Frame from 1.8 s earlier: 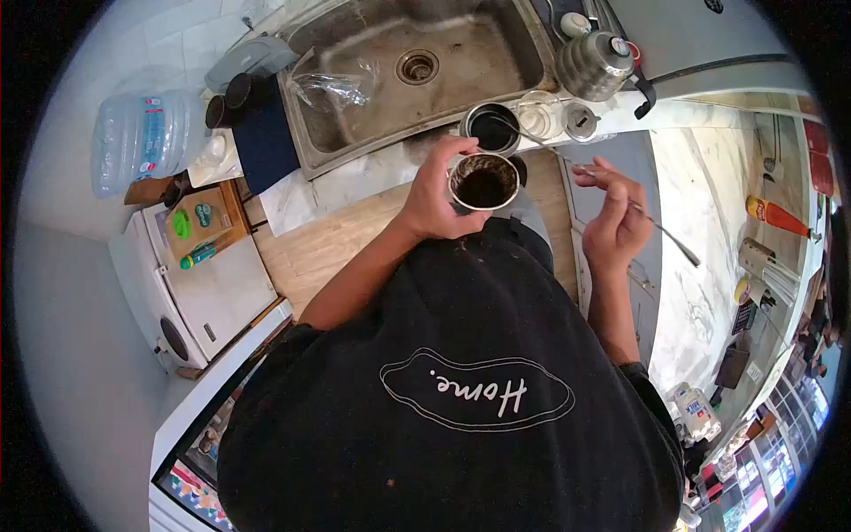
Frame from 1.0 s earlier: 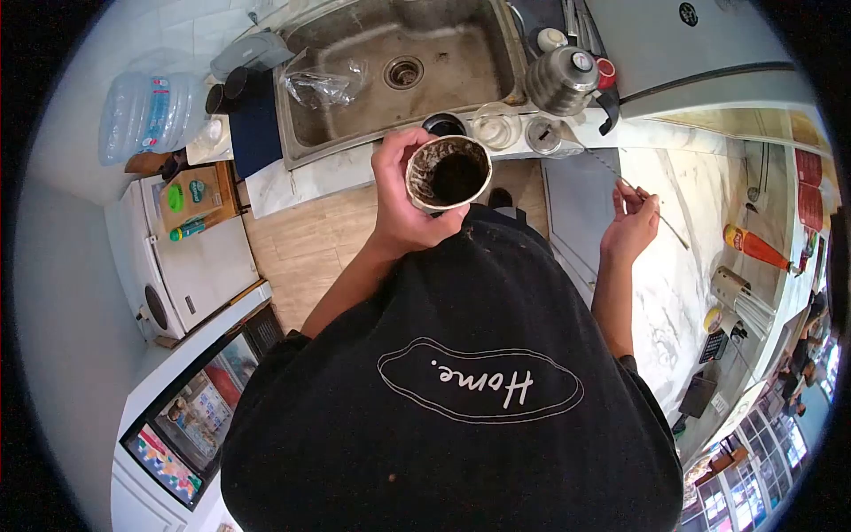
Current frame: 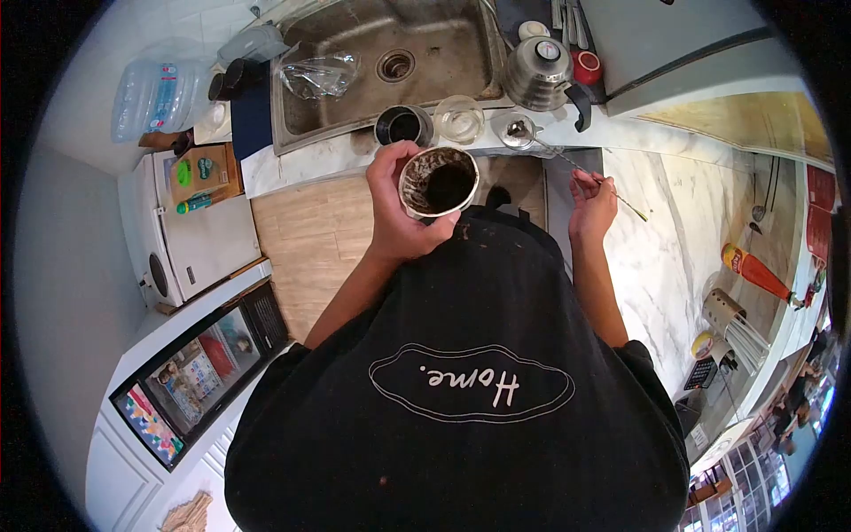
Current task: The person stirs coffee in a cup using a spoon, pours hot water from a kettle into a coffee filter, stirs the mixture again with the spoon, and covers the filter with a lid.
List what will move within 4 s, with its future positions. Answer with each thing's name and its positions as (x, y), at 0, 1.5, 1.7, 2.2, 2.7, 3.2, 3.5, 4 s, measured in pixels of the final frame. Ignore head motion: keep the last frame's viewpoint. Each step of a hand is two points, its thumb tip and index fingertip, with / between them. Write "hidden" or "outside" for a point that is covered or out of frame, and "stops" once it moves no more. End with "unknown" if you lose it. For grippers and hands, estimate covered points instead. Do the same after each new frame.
paper cup of coffee grounds: (439, 182) (307, 173) (307, 174) (313, 166) (315, 166) (279, 185) stops
long twisted metal bar spoon: (581, 169) (474, 155) (471, 165) (465, 179) (434, 199) (318, 220) (293, 230) (287, 236)
left hand: (454, 210)/(403, 144) (320, 192)/(276, 143) (320, 196)/(282, 142) (324, 189)/(291, 133) (330, 188)/(295, 130) (316, 200)/(245, 152) (312, 201)/(234, 163) (312, 203)/(246, 158)
right hand: (610, 178)/(595, 174) (504, 155)/(486, 152) (495, 163)/(477, 160) (486, 185)/(471, 177) (490, 253)/(465, 222) (331, 243)/(332, 221) (295, 248)/(304, 229) (285, 251)/(297, 228)

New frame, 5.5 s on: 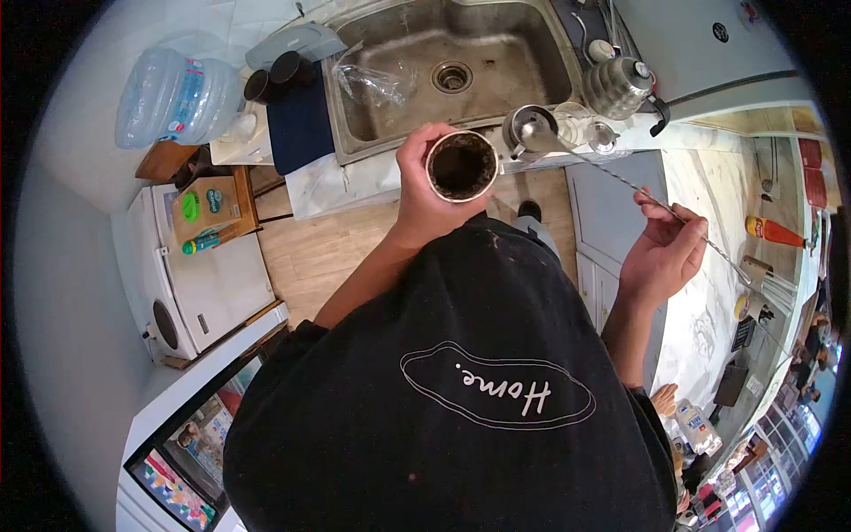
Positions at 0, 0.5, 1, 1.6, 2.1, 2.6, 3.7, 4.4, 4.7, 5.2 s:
long twisted metal bar spoon: (641, 192) (619, 168) (622, 158) (620, 157) (618, 147) (624, 147) (623, 146) (625, 147) (614, 154) (614, 148)
right hand: (698, 222)/(674, 206) (637, 168)/(621, 165) (653, 159)/(633, 157) (652, 157)/(631, 157) (639, 140)/(619, 144) (639, 137)/(621, 142) (644, 137)/(624, 142) (632, 142)/(613, 144) (617, 148)/(599, 154) (622, 142)/(601, 148)

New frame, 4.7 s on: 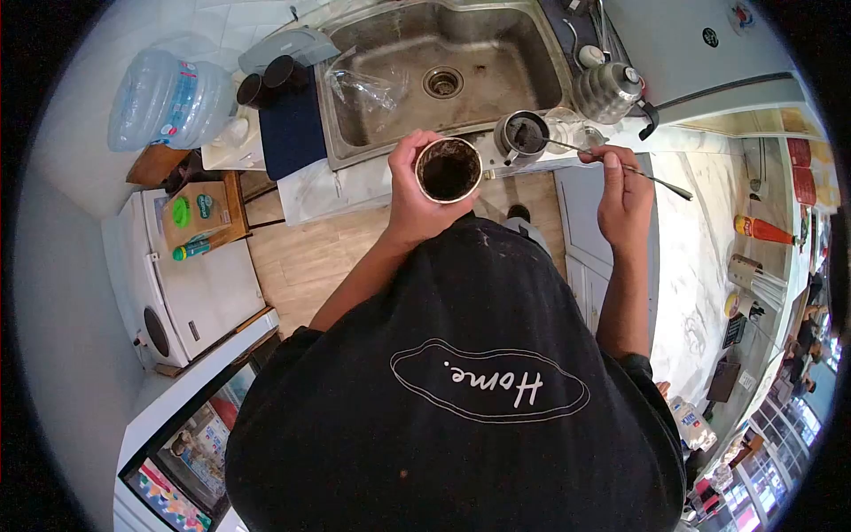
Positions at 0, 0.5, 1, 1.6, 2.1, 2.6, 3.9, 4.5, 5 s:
paper cup of coffee grounds: (448, 170) (451, 170) (450, 169) (483, 180) (511, 186) (513, 186) (461, 169) (496, 163) (523, 155)
long twisted metal bar spoon: (605, 158) (605, 152) (606, 144) (607, 164) (613, 163) (618, 155) (577, 189) (624, 185) (640, 164)
left hand: (474, 192)/(415, 130) (477, 193)/(417, 129) (474, 191)/(417, 128) (494, 204)/(474, 140) (515, 212)/(514, 144) (519, 215)/(512, 140) (479, 194)/(414, 123) (514, 181)/(452, 122) (543, 175)/(481, 112)
right hand: (608, 153)/(590, 158) (612, 147)/(592, 152) (613, 139)/(594, 142) (618, 157)/(605, 159) (637, 159)/(619, 159) (626, 144)/(616, 146) (604, 191)/(575, 181) (646, 189)/(613, 177) (666, 159)/(638, 156)

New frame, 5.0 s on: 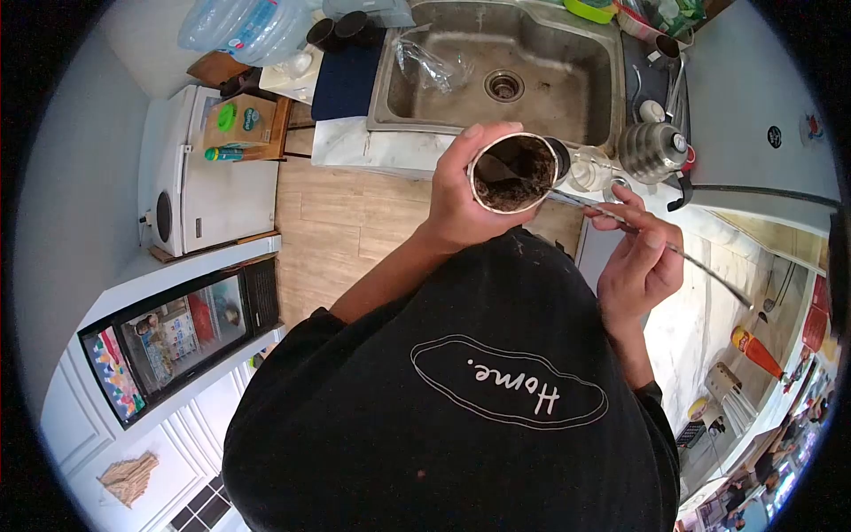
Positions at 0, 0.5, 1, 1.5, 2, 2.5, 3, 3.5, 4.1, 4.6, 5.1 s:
paper cup of coffee grounds: (513, 173) (518, 175) (485, 152) (495, 153) (532, 161) (523, 157) (515, 153) (489, 155) (505, 153) (534, 157) (534, 160)
long twisted metal bar spoon: (625, 222) (649, 223) (651, 205) (654, 208) (636, 227) (628, 227) (656, 214) (637, 201) (667, 208) (646, 228) (631, 233)
left hand: (536, 200)/(474, 119) (538, 199)/(491, 121) (509, 172)/(454, 105) (519, 178)/(464, 102) (550, 192)/(496, 99) unknown
right hand: (654, 227)/(627, 213) (704, 241)/(676, 227) (681, 216)/(661, 206) (683, 222)/(661, 205) (658, 250)/(638, 216) (647, 245)/(631, 216) (706, 239)/(683, 221) (659, 210)/(642, 198) (712, 244)/(690, 220) (675, 248)/(649, 221) (651, 251)/(618, 218)

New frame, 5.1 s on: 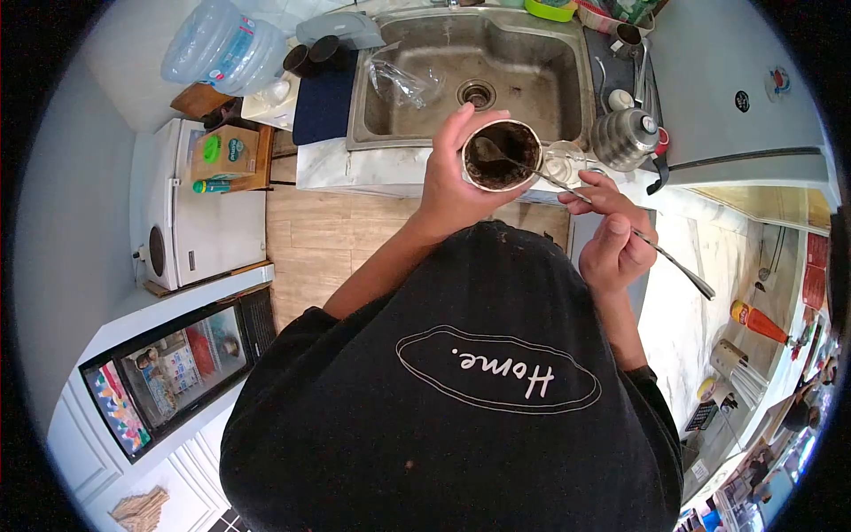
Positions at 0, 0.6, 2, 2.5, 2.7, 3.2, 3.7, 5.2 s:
paper cup of coffee grounds: (501, 156) (492, 157) (456, 163) (465, 163) (479, 161) (501, 161) (495, 155) (457, 170)
long twisted metal bar spoon: (601, 209) (594, 228) (602, 180) (621, 181) (638, 185) (615, 214) (591, 220) (608, 183)
left hand: (525, 183)/(466, 102) (520, 183)/(456, 110) (478, 181)/(423, 121) (488, 185)/(435, 120) (501, 185)/(455, 113) (525, 186)/(467, 102) (521, 181)/(453, 98) (481, 187)/(428, 126)
right hand: (622, 221)/(588, 198) (594, 239)/(580, 216) (621, 180)/(600, 174) (650, 188)/(629, 179) (693, 205)/(666, 191) (646, 236)/(620, 202) (608, 234)/(591, 206) (630, 189)/(612, 183)

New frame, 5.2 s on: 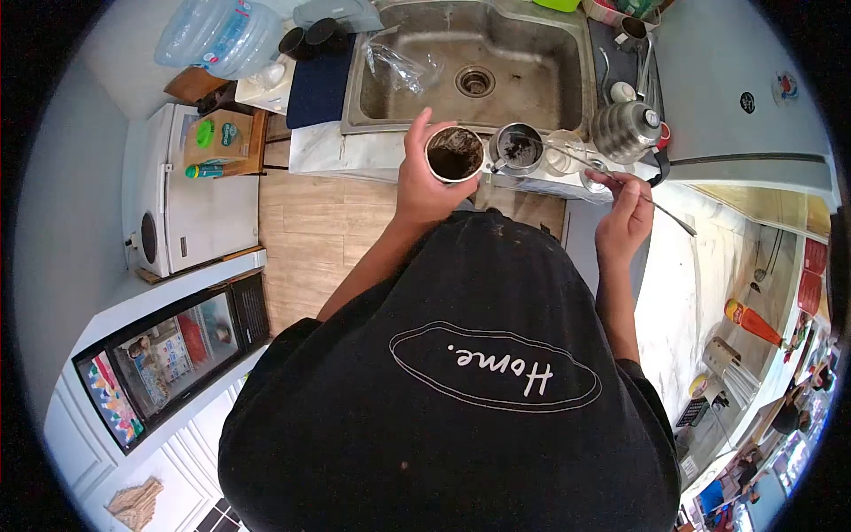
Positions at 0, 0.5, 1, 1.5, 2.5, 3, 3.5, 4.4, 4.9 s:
paper cup of coffee grounds: (455, 154) (458, 158) (459, 160) (461, 163) (460, 134) (442, 135) (439, 138) (438, 137) (445, 144)
long twisted metal bar spoon: (609, 174) (598, 189) (596, 190) (598, 188) (596, 184) (520, 203) (492, 211) (496, 205) (538, 200)
left hand: (479, 173)/(425, 109) (479, 179)/(431, 113) (481, 180)/(432, 115) (483, 185)/(433, 119) (486, 162)/(433, 76) (472, 165)/(407, 80) (463, 168)/(407, 87) (467, 167)/(397, 90) (470, 172)/(413, 92)
right hand: (632, 181)/(613, 174) (611, 190)/(590, 183) (606, 189)/(586, 184) (609, 188)/(591, 181) (656, 208)/(629, 191) (543, 228)/(536, 199) (506, 227)/(499, 202) (508, 220)/(499, 198) (580, 213)/(551, 202)

